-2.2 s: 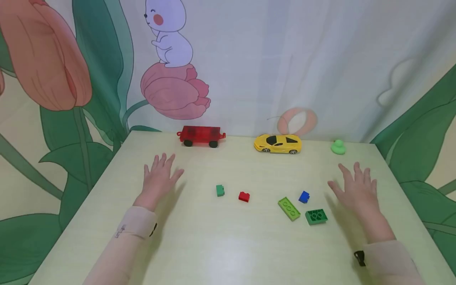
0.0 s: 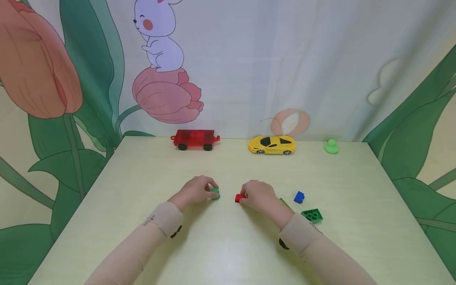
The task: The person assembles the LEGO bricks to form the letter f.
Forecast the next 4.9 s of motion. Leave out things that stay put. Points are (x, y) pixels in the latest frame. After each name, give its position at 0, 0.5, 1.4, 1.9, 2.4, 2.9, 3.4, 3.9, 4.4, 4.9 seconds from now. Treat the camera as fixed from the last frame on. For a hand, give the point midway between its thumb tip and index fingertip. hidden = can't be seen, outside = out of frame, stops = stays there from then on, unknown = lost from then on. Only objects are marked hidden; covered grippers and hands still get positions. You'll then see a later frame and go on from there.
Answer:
small red LEGO brick: (239, 198) (241, 203) (242, 202) (238, 192) (234, 187) (229, 186) (226, 188) (223, 191) stops
right hand: (240, 195) (242, 199) (242, 199) (240, 189) (236, 186) (229, 184) (226, 186) stops

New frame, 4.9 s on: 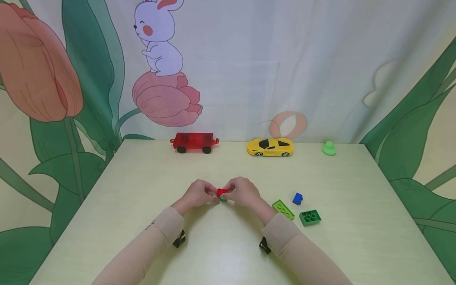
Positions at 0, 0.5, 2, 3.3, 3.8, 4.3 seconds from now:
right hand: (222, 191) (223, 191) (222, 190) (222, 192) (225, 191) (241, 189)

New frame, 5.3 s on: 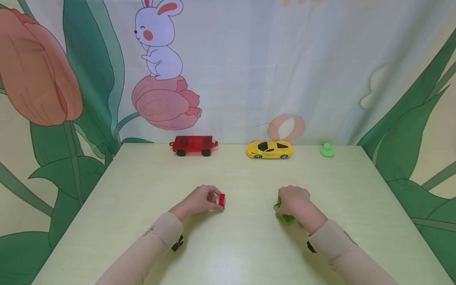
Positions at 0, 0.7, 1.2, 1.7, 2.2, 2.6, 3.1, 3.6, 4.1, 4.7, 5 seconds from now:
lime green LEGO plate: (284, 215) (261, 194) (248, 190) (233, 192) (226, 196) stops
right hand: (275, 204) (257, 190) (245, 183) (236, 189) (230, 192) (228, 193) (228, 193) (227, 194) (228, 194) (228, 194) (237, 184)

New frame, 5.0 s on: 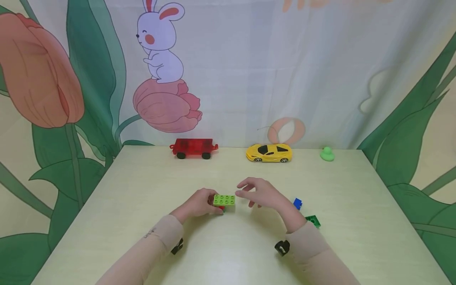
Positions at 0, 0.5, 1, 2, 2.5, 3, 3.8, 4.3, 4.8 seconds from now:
small blue LEGO brick: (298, 203) (298, 203) (297, 203) (285, 194) (271, 188) (258, 184) (241, 184) (232, 187) (226, 192)
right hand: (237, 187) (278, 188) (291, 197) (280, 191) (267, 186) (251, 180) (236, 179) (230, 184) (225, 188)

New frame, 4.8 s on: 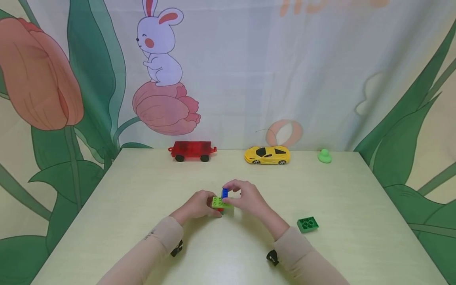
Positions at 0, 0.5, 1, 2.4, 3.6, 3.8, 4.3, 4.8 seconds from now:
right hand: (224, 190) (219, 193) (219, 194) (219, 194) (228, 192) (240, 196) (281, 217) (298, 220)

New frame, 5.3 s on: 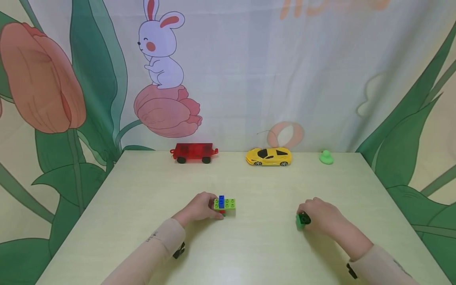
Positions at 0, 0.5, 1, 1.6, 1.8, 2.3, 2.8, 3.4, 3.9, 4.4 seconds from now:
large green LEGO brick: (303, 220) (281, 206) (265, 191) (252, 188) (249, 187) (247, 190) (247, 190) (245, 190) (237, 187) (229, 194)
right hand: (296, 216) (275, 203) (259, 187) (249, 181) (246, 180) (244, 179) (241, 187) (239, 184) (233, 183) (226, 188)

